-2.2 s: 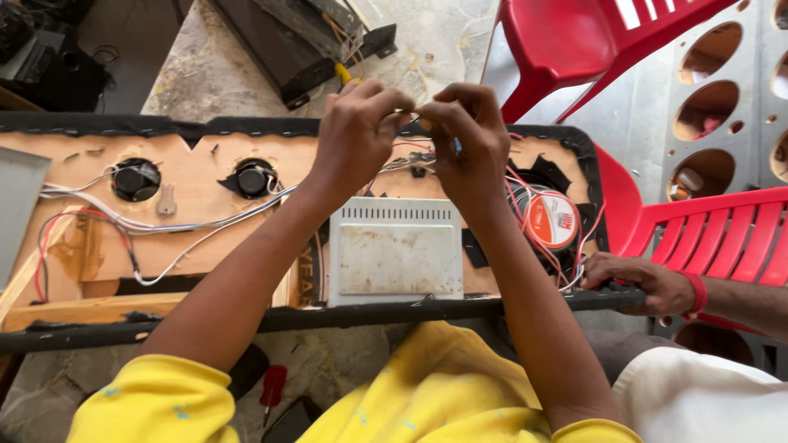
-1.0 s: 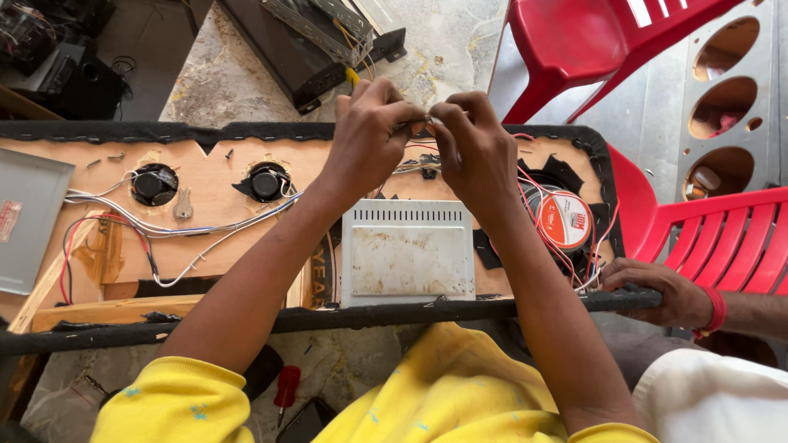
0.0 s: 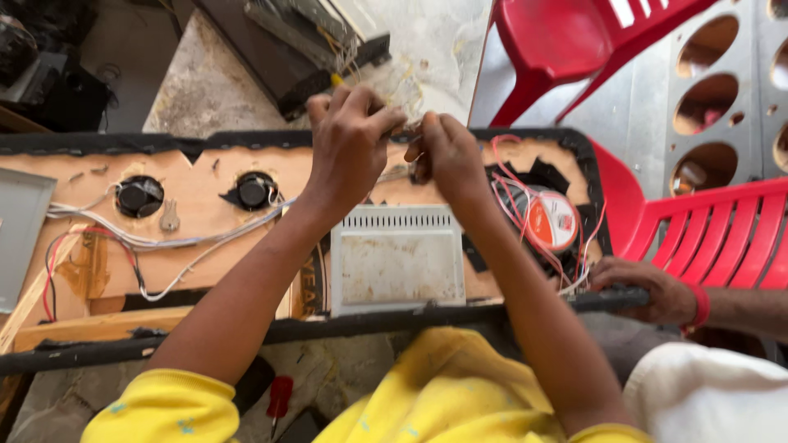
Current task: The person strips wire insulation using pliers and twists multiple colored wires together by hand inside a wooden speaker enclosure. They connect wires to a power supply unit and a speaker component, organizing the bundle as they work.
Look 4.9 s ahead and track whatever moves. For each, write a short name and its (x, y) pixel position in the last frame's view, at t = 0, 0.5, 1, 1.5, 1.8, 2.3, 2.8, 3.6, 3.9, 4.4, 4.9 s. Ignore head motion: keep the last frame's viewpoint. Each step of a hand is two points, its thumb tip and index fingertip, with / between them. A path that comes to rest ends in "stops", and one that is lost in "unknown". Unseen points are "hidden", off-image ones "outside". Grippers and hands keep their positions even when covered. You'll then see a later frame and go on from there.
left hand: (391, 121)/(405, 113) (388, 119)/(401, 110) (393, 118)/(404, 116) (395, 116)/(404, 109) (388, 114)/(400, 109) (390, 116)/(403, 113) (395, 116)/(404, 110) (388, 118)/(401, 105) (392, 115)/(397, 104) (395, 119)/(392, 120) (401, 112)/(383, 127)
right hand: (425, 115)/(414, 131) (410, 115)/(403, 131) (415, 115)/(409, 136) (413, 123)/(419, 119) (411, 120)/(404, 137) (419, 110)/(411, 128) (413, 122)/(411, 127) (413, 105)/(408, 131) (408, 120)/(415, 118) (415, 124)/(408, 121) (419, 120)/(407, 124)

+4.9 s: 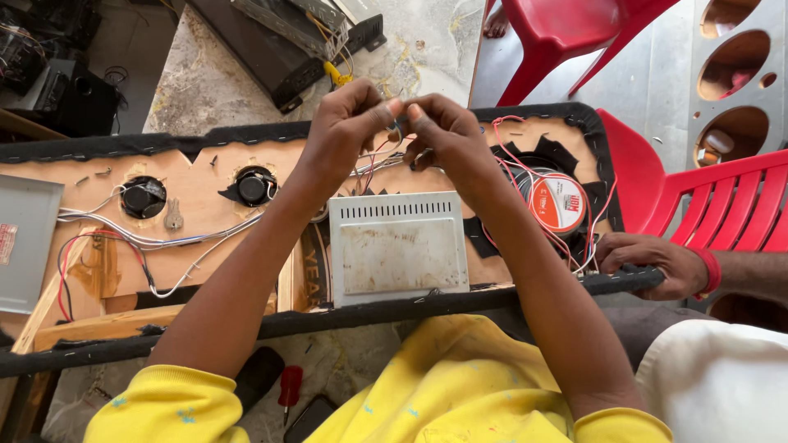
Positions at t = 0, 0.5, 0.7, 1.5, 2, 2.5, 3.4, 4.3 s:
bundle of thin colored wires: (400, 127) (391, 130) (379, 138) (331, 195) (339, 215) (418, 154) (367, 150) (415, 171)
left hand: (394, 103)/(378, 119) (390, 104)/(377, 110) (377, 103)/(371, 130) (300, 184)/(316, 191) (293, 200)/(298, 216) (323, 59)/(309, 56) (345, 100)/(346, 99) (409, 208)/(410, 220)
right hand: (414, 111)/(402, 115) (406, 116)/(410, 112) (406, 123)/(407, 116) (365, 173)/(359, 153) (373, 187)/(376, 166) (467, 129)/(466, 130) (498, 49)/(491, 50) (452, 138)/(450, 133)

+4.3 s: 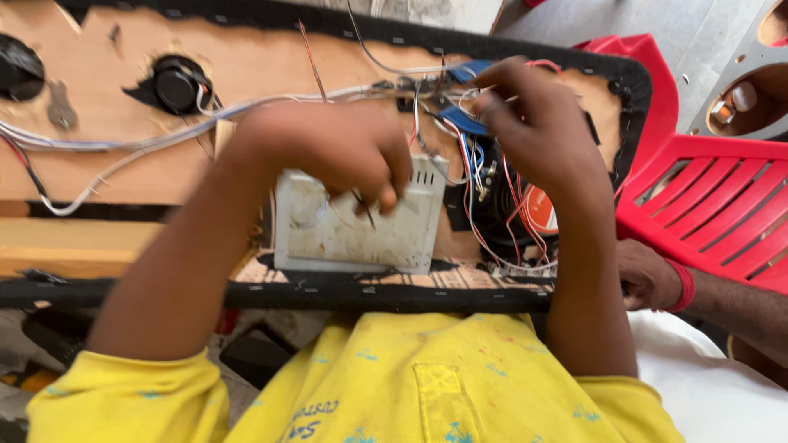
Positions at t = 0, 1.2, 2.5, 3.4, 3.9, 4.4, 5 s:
blue-handled pliers: (458, 96) hidden (487, 95) (542, 82) (494, 59) (490, 57) (474, 41)
bundle of thin colored wires: (412, 141) (464, 100) (451, 74) (461, 61) (466, 66) (465, 68) (456, 61)
left hand: (387, 200)/(386, 212) (472, 39)/(469, 44) (450, 29)/(445, 35) (463, 34)/(472, 26) (474, 37)/(477, 33) (500, 62)/(466, 49) (498, 42)/(445, 55)
right hand: (477, 103)/(478, 92) (499, 94)/(476, 104) (504, 134)/(482, 97) (545, 63)/(567, 26) (501, 92)/(505, 54) (497, 85)/(502, 69) (489, 76)/(486, 54)

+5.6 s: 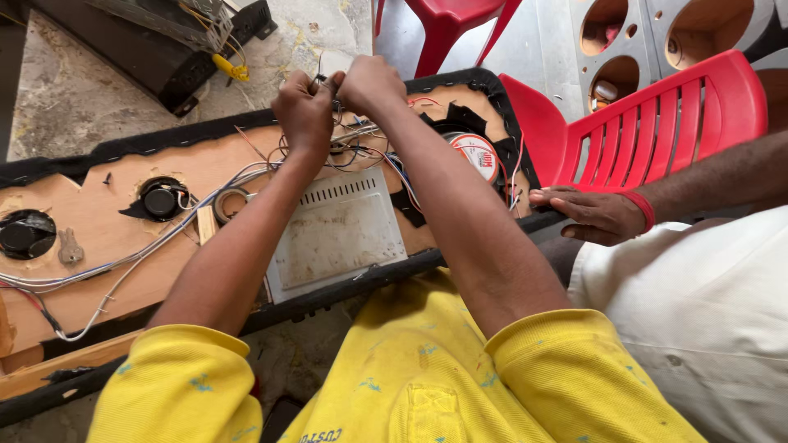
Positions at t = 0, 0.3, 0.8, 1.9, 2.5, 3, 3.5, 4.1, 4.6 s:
blue-handled pliers: (330, 86) (438, 11) (359, 85) (356, 89) (354, 97) (360, 101) (396, 107) (439, 114) (439, 114)
bundle of thin colored wires: (335, 111) (332, 104) (325, 105) (337, 103) (335, 106) (337, 107) (314, 111) (326, 107) (333, 105)
left hand: (341, 74)/(320, 101) (356, 84)/(329, 102) (309, 87)/(305, 95) (324, 77)/(325, 82) (335, 82)/(326, 90) (338, 84)/(315, 99) (274, 74)/(274, 78) (317, 85)/(319, 85) (337, 103)/(330, 94)
right hand: (344, 81)/(361, 78) (424, 15)/(426, 23) (370, 105)/(363, 84) (354, 106)/(348, 88) (358, 111)/(354, 95) (356, 103)/(359, 92) (405, 96)/(430, 85) (345, 82)/(338, 81) (340, 87)/(343, 84)

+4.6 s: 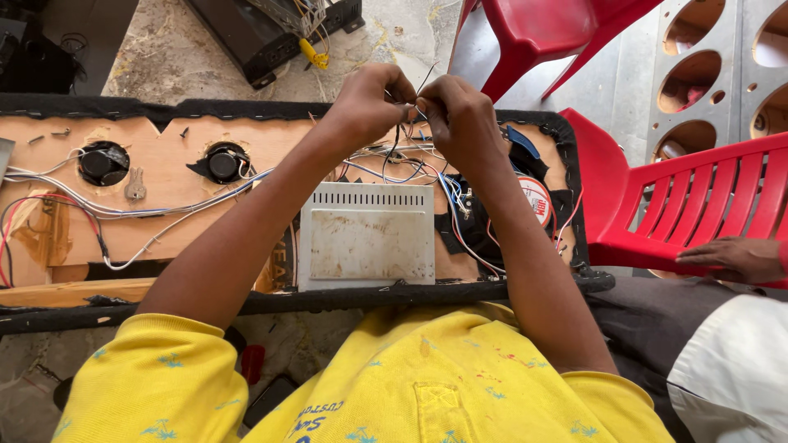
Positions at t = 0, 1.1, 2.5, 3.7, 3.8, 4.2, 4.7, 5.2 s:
left hand: (413, 111)/(408, 101) (399, 100)/(404, 92) (404, 104)/(405, 95) (397, 100)/(400, 87) (397, 98)/(403, 88) (403, 92)/(403, 87) (399, 96)/(405, 89) (408, 94)/(407, 92)

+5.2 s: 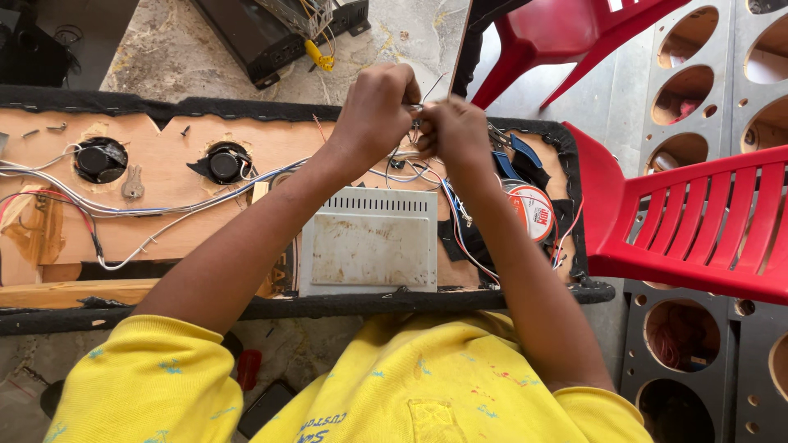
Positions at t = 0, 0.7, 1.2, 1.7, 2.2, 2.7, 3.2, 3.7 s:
bundle of thin colored wires: (415, 116) (422, 117) (416, 118) (399, 115) (425, 95) (436, 113) (417, 92) (402, 96)
left hand: (410, 102)/(410, 100) (412, 106)/(413, 101) (412, 94)/(413, 87) (384, 94)/(387, 82) (383, 68)/(387, 55) (414, 135)/(406, 134) (405, 78)/(417, 74) unknown
right hand: (428, 105)/(424, 115) (437, 99)/(424, 122) (430, 116)/(434, 131) (409, 138)/(411, 140) (462, 90)/(465, 85) (475, 87)/(474, 79) (463, 76)/(434, 98) (402, 105)/(378, 135)

